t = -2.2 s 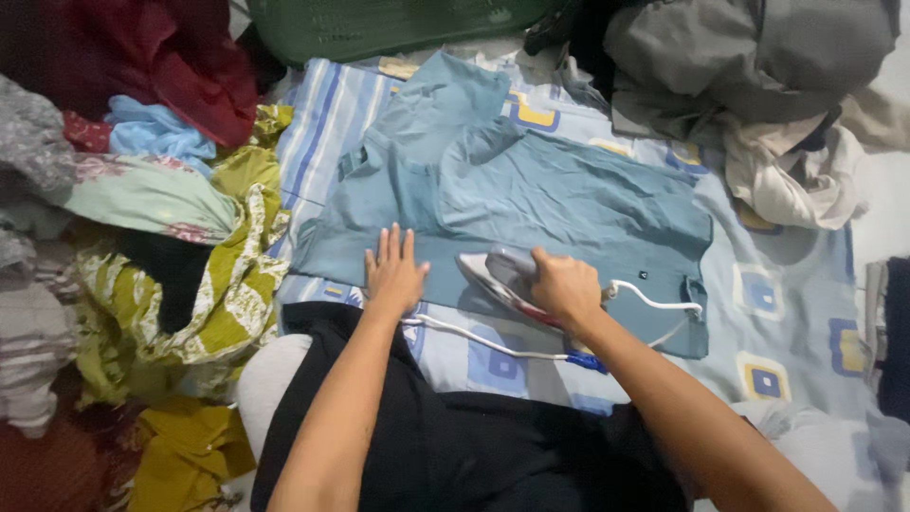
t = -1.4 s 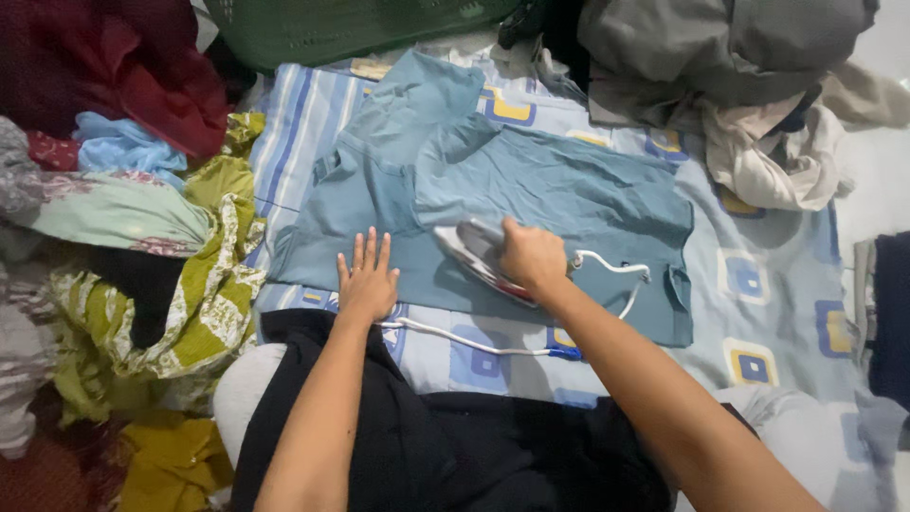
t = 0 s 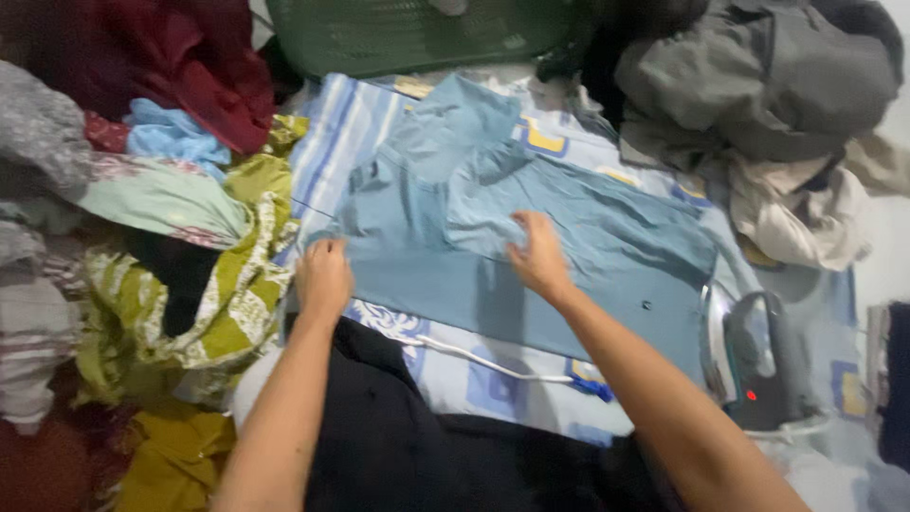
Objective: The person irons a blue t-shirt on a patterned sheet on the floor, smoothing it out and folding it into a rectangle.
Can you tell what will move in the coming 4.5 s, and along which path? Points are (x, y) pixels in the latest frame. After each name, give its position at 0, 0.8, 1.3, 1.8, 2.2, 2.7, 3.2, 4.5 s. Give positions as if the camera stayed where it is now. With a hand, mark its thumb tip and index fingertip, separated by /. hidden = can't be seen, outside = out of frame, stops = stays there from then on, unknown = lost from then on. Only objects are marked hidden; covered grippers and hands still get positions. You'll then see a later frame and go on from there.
blue t-shirt: (512, 245) (503, 234) (494, 233) (509, 255) (515, 247) (507, 243) (512, 243) (510, 236)
left hand: (347, 263)/(341, 244) (318, 226)/(351, 255) (321, 232)/(348, 257) (348, 283)/(318, 278) (351, 281)/(320, 266) (384, 291)/(377, 255) (383, 295)/(380, 258) (407, 287)/(393, 249)
right hand: (509, 243)/(515, 213) (440, 184)/(419, 166) (427, 237)/(428, 233) (473, 328)/(464, 323) (482, 250)/(500, 244) (468, 243)/(448, 264) (468, 231)/(474, 212) (425, 279)/(432, 240)

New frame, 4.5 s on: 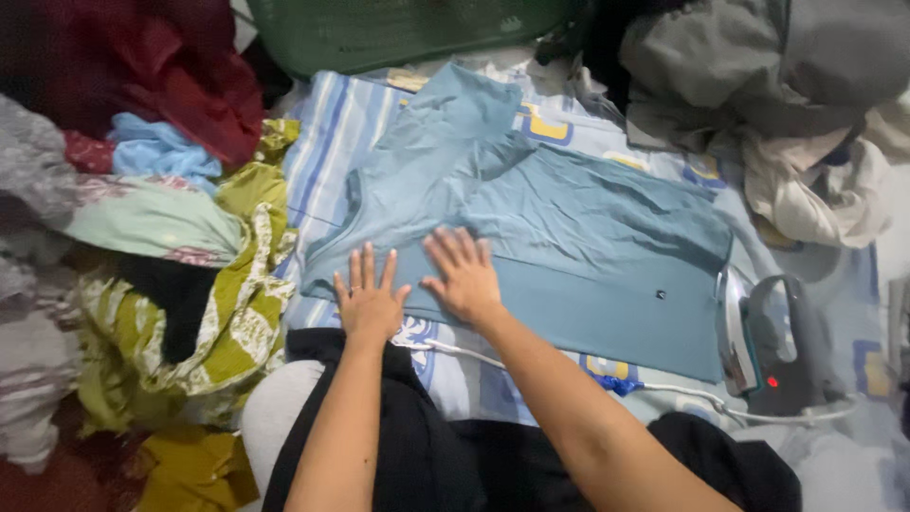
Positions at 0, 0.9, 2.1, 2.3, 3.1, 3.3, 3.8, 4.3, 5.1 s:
blue t-shirt: (512, 235) (512, 235) (521, 236) (523, 238) (492, 236) (492, 236) (503, 251) (508, 240) (508, 248)
gray and white clothes iron: (768, 341) (729, 326) (427, 288) (423, 284) (620, 322) (635, 337) stops
left hand: (406, 287)/(390, 249) (563, 347)/(563, 307) (330, 282)/(318, 275) (332, 280)/(317, 274) (406, 227)/(406, 203) (474, 195)/(486, 170) (492, 172)/(500, 152) (484, 151)/(470, 131) (503, 173)/(516, 154)
right hand: (425, 279)/(430, 238) (754, 323)/(781, 318) (439, 279)/(432, 259) (436, 285)/(431, 259) (630, 319)/(643, 295) (678, 241)/(681, 236) (676, 198)/(693, 201) (709, 174)/(709, 178) (693, 230)/(700, 214)

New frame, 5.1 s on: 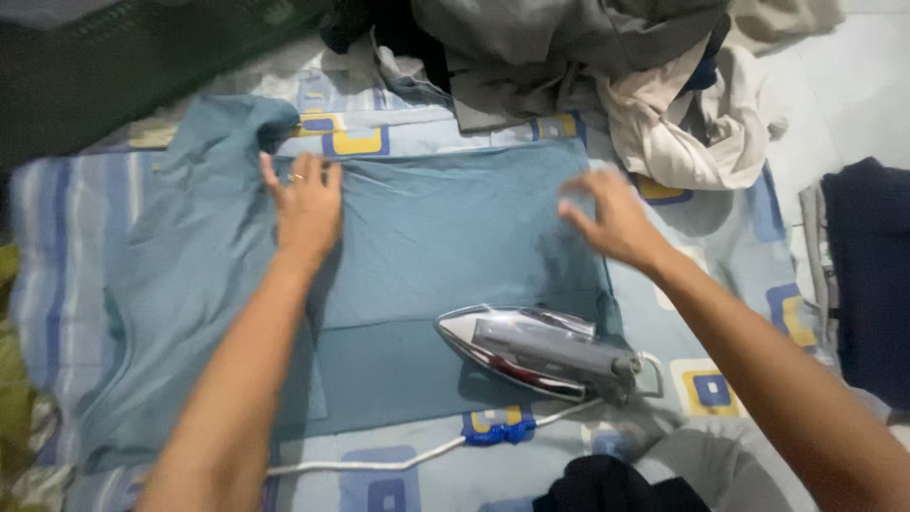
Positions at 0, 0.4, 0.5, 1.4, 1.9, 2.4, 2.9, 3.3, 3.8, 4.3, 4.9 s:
blue t-shirt: (355, 292) (339, 290) (339, 290) (339, 290) (339, 290) (339, 290) (339, 290) (339, 290) (339, 290) (339, 290) (331, 293)
gray and white clothes iron: (533, 353) (496, 339) (475, 325) (428, 241) (479, 179) (516, 265) (540, 230) (554, 217) (547, 194) (544, 170) (522, 161)
left hand: (326, 193)/(333, 165) (331, 235)/(323, 223) (322, 235)/(317, 229) (241, 240)/(285, 221) (413, 247)/(394, 208) (394, 235)/(389, 215) (441, 261)/(419, 225) (438, 259)/(418, 223) (437, 253)/(415, 215) (372, 182)/(356, 144) (321, 164)/(303, 155)
right hand: (561, 213)/(566, 188) (508, 337)/(507, 311) (492, 325)/(491, 303) (437, 228)/(428, 213) (488, 163)/(491, 141) (525, 253)/(540, 235) (557, 210)/(557, 196) (570, 195)/(575, 183) (562, 173)/(563, 159) (556, 149)/(554, 133) (530, 143)/(530, 123)

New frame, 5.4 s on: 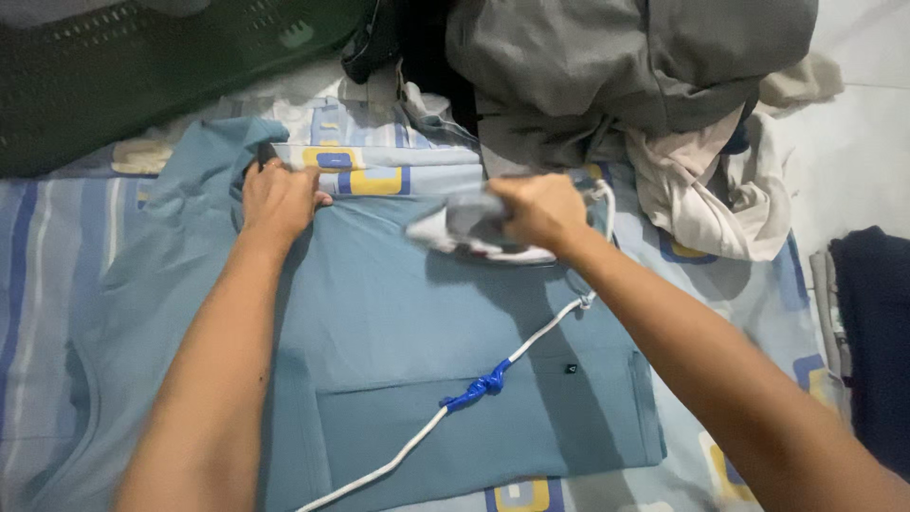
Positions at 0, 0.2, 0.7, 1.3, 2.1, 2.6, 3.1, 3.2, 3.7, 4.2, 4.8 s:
blue t-shirt: (348, 346) (351, 344) (368, 332) (366, 332) (359, 321) (360, 339) (364, 345) (362, 345) (359, 346) (364, 343) (368, 350)
gray and white clothes iron: (489, 230) (469, 216) (425, 218) (377, 215) (393, 287) (333, 297) (267, 326) (248, 314) (220, 271) (208, 250) (201, 264)
left hand: (334, 195)/(314, 182) (329, 194)/(311, 176) (189, 258)/(135, 248) (111, 242)/(102, 273) (132, 373)/(90, 362) (147, 306)/(118, 285) (132, 320)/(89, 290) (126, 325)/(93, 297) (129, 324)/(114, 302) (133, 327)/(113, 311) (134, 327)/(104, 322)
right hand: (497, 213)/(501, 195) (475, 201)/(478, 184) (438, 200)/(428, 178) (386, 191)/(379, 176) (410, 264)/(397, 248) (354, 281)/(339, 265) (294, 315)/(266, 298) (275, 292)/(252, 271) (245, 241)/(225, 220) (225, 219)/(209, 199) (225, 232)/(208, 207)

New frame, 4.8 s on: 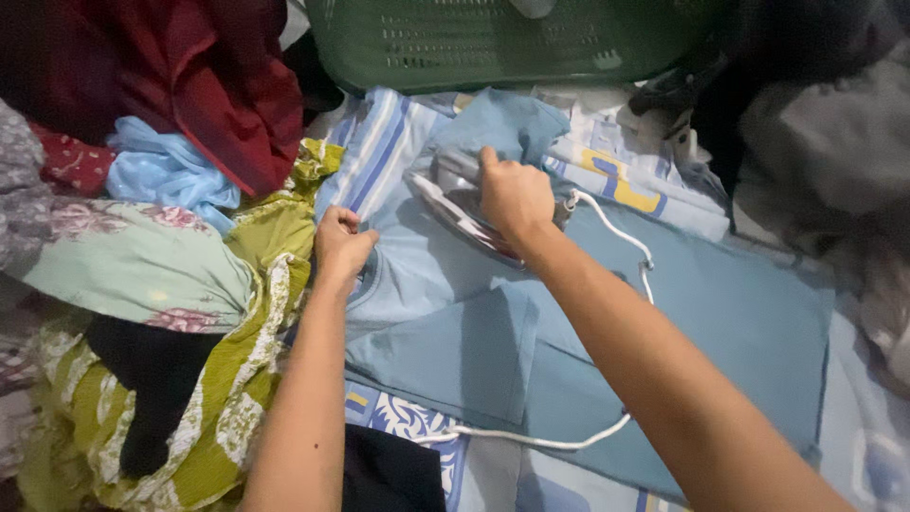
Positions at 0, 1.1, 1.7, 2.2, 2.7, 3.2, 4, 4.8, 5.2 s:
blue t-shirt: (566, 324) (564, 309) (564, 309) (564, 309) (564, 309) (570, 311) (567, 352) (561, 351) (570, 350)
gray and white clothes iron: (476, 205) (610, 207) (620, 224) (757, 298) (865, 381) (906, 396) stops
left hand: (374, 235)/(357, 222) (492, 221)/(483, 180) (488, 221)/(479, 182) (574, 247)/(577, 208) (570, 245)/(565, 199) (521, 180)/(521, 171) (483, 318)/(468, 277) (355, 246)/(378, 249) (383, 173)/(382, 210)
right hand: (493, 188)/(491, 165) (624, 193)/(634, 177) (638, 204)/(644, 189) (767, 284)/(789, 264) (884, 365)/outside (775, 284)/(763, 248) (787, 397)/(772, 389) (487, 254)/(501, 211) (535, 359)/(522, 295)

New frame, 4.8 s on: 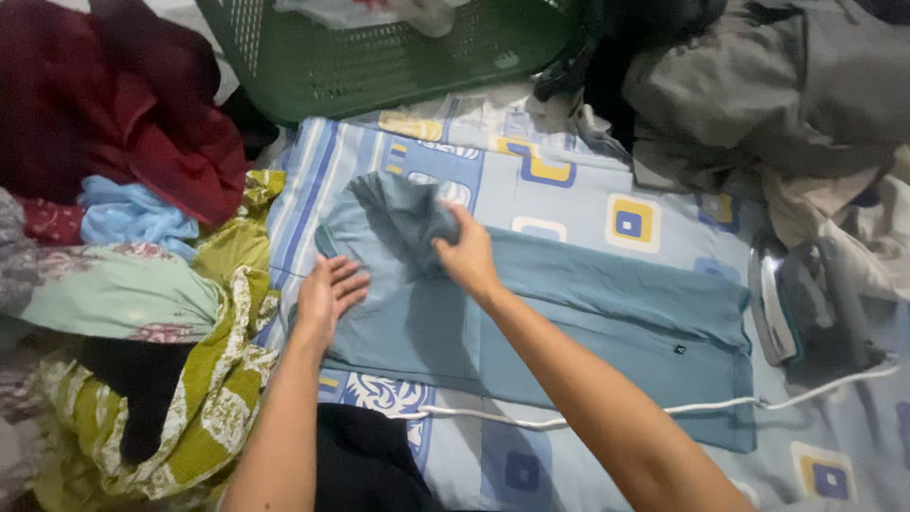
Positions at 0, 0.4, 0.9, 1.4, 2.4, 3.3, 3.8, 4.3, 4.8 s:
blue t-shirt: (512, 316) (516, 312) (509, 314) (498, 317) (498, 317) (498, 317) (498, 317) (509, 313) (493, 315)
gray and white clothes iron: (808, 302) (808, 302) (808, 302) (808, 302) (793, 303) (668, 329) (669, 308) (641, 282) (558, 299)
left hand: (322, 256)/(347, 257) (336, 190)/(346, 223) (334, 227)/(319, 189) (453, 295)/(473, 244) (546, 314)/(568, 288) (499, 308)/(538, 274) (482, 290)/(502, 256) (388, 250)/(356, 225) (341, 260)/(322, 258)
right hand: (434, 243)/(441, 205) (487, 325)/(464, 271) (576, 315)/(558, 278) (685, 323)/(664, 287) (804, 304)/(833, 274) (672, 318)/(668, 302) (677, 303)/(671, 282) (652, 273)/(648, 245) (568, 286)/(559, 268)

